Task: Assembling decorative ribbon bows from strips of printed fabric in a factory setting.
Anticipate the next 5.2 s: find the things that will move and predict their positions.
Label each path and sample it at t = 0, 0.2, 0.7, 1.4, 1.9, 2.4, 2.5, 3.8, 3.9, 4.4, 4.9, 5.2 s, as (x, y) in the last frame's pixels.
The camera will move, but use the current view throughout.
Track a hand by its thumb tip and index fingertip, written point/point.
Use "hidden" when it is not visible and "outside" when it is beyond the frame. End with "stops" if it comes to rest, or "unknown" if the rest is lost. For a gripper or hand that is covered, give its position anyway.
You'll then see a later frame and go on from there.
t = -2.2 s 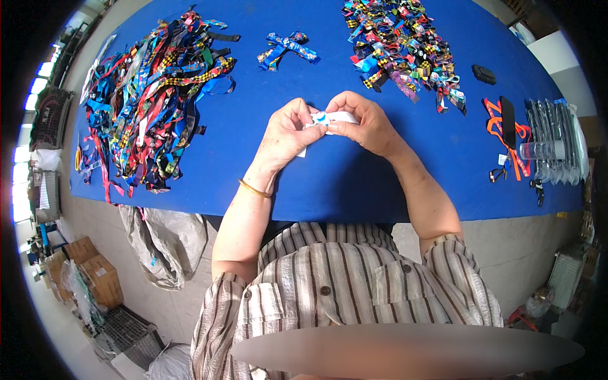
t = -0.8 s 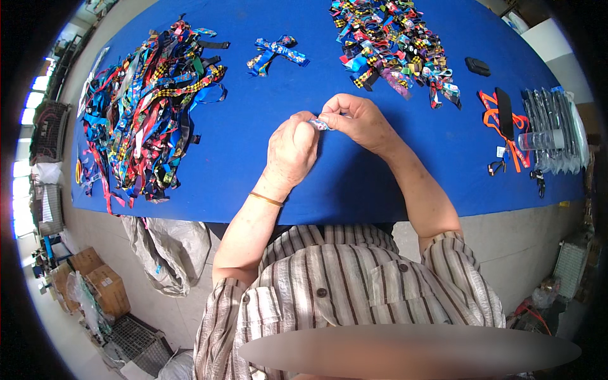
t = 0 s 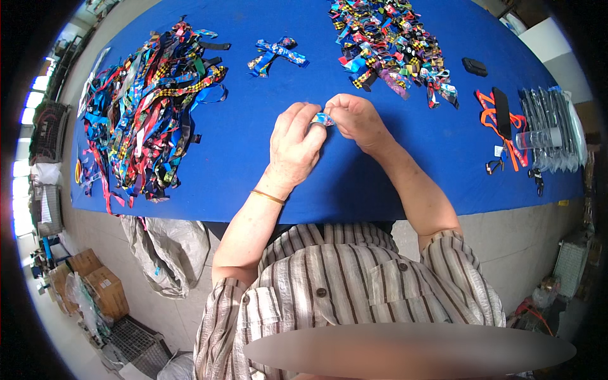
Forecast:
white printed ribbon bow: (322, 120) (321, 120) (308, 113) (308, 114) (308, 116) (321, 125) (320, 125) (324, 107) (321, 106) (313, 112) stops
left hand: (319, 128)/(318, 126) (321, 128)/(318, 128) (310, 118)/(300, 124) (312, 120)/(298, 124) (312, 122)/(298, 127) (312, 129)/(311, 132) (314, 131)/(313, 131) (304, 123)/(320, 117) (301, 115)/(308, 104) (301, 111)/(302, 110) (292, 103)/(294, 104) (301, 108)/(299, 105)
right hand: (327, 110)/(327, 117) (325, 108)/(325, 117) (319, 114)/(312, 113) (321, 117)/(322, 122) (319, 121)/(321, 124) (324, 114)/(321, 126) (324, 115)/(321, 128) (338, 97)/(339, 96) (337, 98)/(337, 95) (331, 103)/(330, 104) (333, 99)/(329, 101) (328, 106)/(328, 105)

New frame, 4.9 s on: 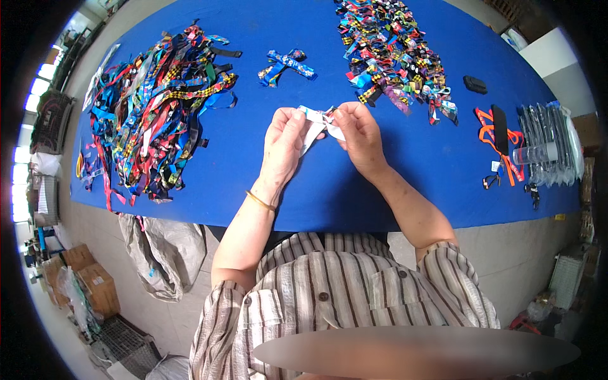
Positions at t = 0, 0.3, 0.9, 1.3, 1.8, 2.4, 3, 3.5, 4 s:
white printed ribbon bow: (322, 120) (319, 123) (309, 125) (318, 129) (317, 128) (318, 127) (315, 122) (320, 123) (319, 132)
left hand: (300, 114)/(302, 115) (309, 120)/(306, 117) (299, 118)/(297, 118) (313, 123)/(306, 121) (313, 124)/(304, 122) (315, 125)/(305, 121) (305, 116)/(307, 119) (311, 120)/(305, 119) (323, 134)/(310, 124)
right hand: (340, 112)/(336, 115) (334, 119)/(335, 118) (324, 127)/(326, 129) (329, 123)/(329, 127) (328, 126)/(326, 125) (334, 118)/(336, 114) (331, 119)/(329, 120) (332, 119)/(331, 118) (329, 124)/(328, 128)

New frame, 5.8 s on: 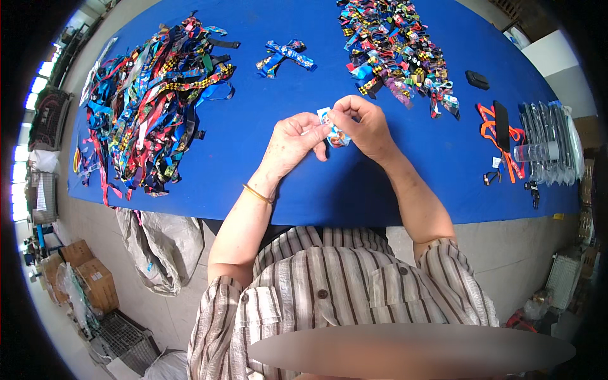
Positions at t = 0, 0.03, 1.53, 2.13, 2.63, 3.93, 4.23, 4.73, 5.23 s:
white printed ribbon bow: (332, 127) (332, 127) (318, 122) (317, 118) (318, 114) (302, 87) (284, 58) (292, 50) (293, 54)
left hand: (329, 126)/(329, 130) (329, 126)/(329, 130) (310, 114)/(310, 117) (304, 107)/(310, 118) (299, 106)/(313, 115) (299, 95)/(298, 97) (271, 84)/(271, 82) (275, 87)/(275, 86) (275, 91)/(275, 90)
right hand: (331, 116)/(335, 117) (332, 114)/(335, 116) (334, 112)/(328, 107) (330, 111)/(323, 112) (336, 105)/(328, 108) (310, 86)/(312, 85) (293, 55)/(297, 53) (301, 46)/(309, 45) (299, 50)/(301, 37)

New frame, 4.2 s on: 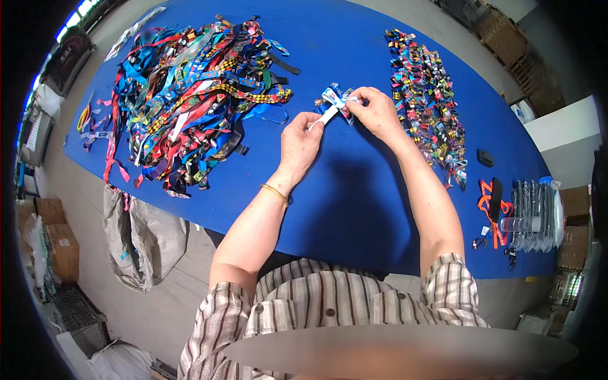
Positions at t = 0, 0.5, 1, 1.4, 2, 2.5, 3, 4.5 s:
white printed ribbon bow: (339, 104) (342, 96) (340, 98) (339, 98) (344, 87) (358, 55) (369, 38) (378, 29)
blue printed ribbon bow bundle: (330, 99) (330, 99) (330, 99) (330, 99) (340, 90) (354, 56) (367, 39) (374, 30)
left hand: (322, 124)/(320, 121) (322, 126)/(321, 126) (320, 130)/(320, 128) (321, 132)/(320, 130) (323, 133)/(322, 131) (326, 141)/(327, 138) (327, 149)/(328, 144) (328, 153)/(329, 147)
right hand: (349, 103)/(351, 102) (352, 95)/(357, 95) (348, 97)/(351, 85) (346, 103)/(348, 94) (353, 89)/(356, 84) (366, 56)/(368, 52) (379, 41)/(379, 35) (381, 45)/(380, 41)

